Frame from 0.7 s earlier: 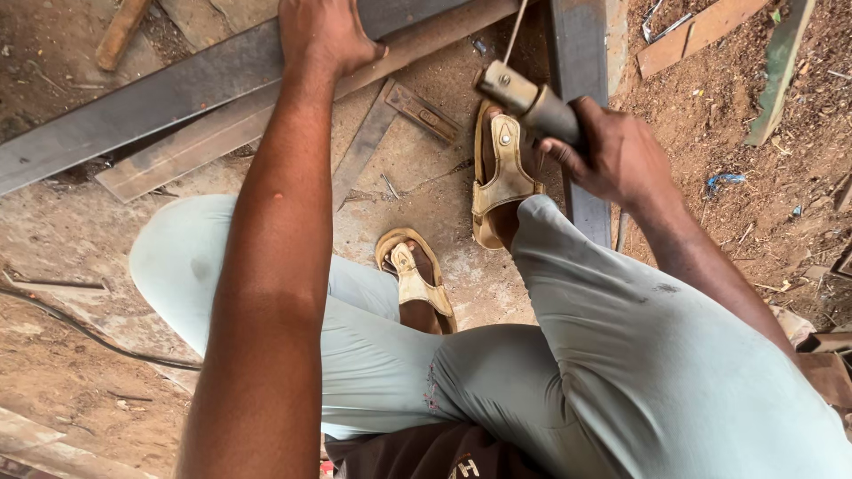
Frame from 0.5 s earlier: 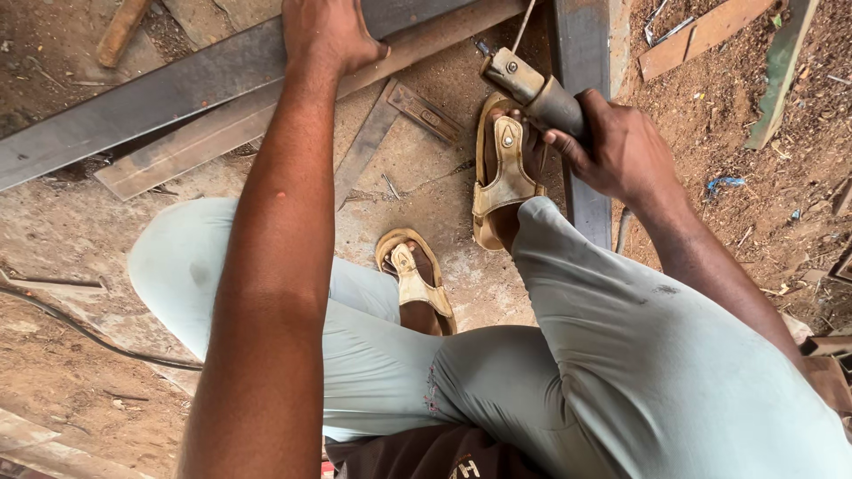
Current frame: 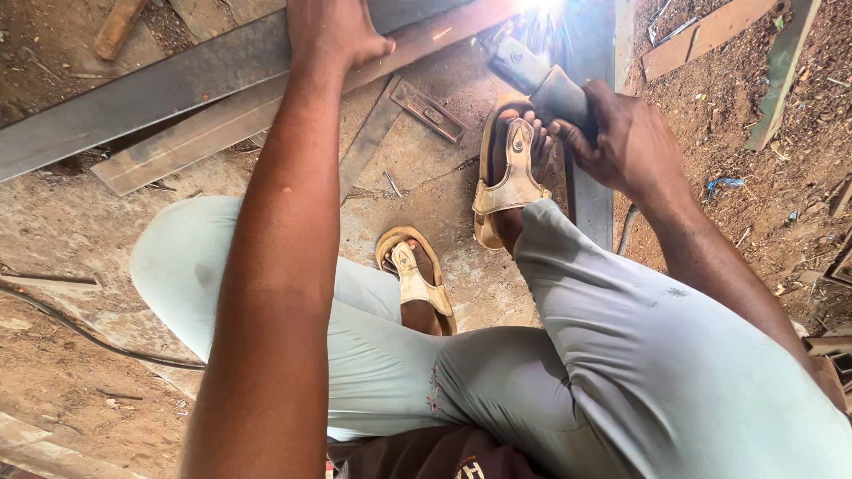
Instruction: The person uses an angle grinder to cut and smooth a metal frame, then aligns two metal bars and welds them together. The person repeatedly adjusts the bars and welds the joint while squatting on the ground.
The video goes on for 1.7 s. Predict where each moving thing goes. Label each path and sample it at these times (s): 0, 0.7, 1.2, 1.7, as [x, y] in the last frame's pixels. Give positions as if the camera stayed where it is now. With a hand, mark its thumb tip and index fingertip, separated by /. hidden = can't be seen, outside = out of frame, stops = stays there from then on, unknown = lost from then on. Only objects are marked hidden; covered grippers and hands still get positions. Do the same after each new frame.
welding electrode holder with rod: [550, 88] [553, 81] [595, 106] [703, 59]
right hand: [555, 129]/[588, 110] [561, 121]/[591, 104] [589, 151]/[620, 125] [674, 104]/[695, 108]

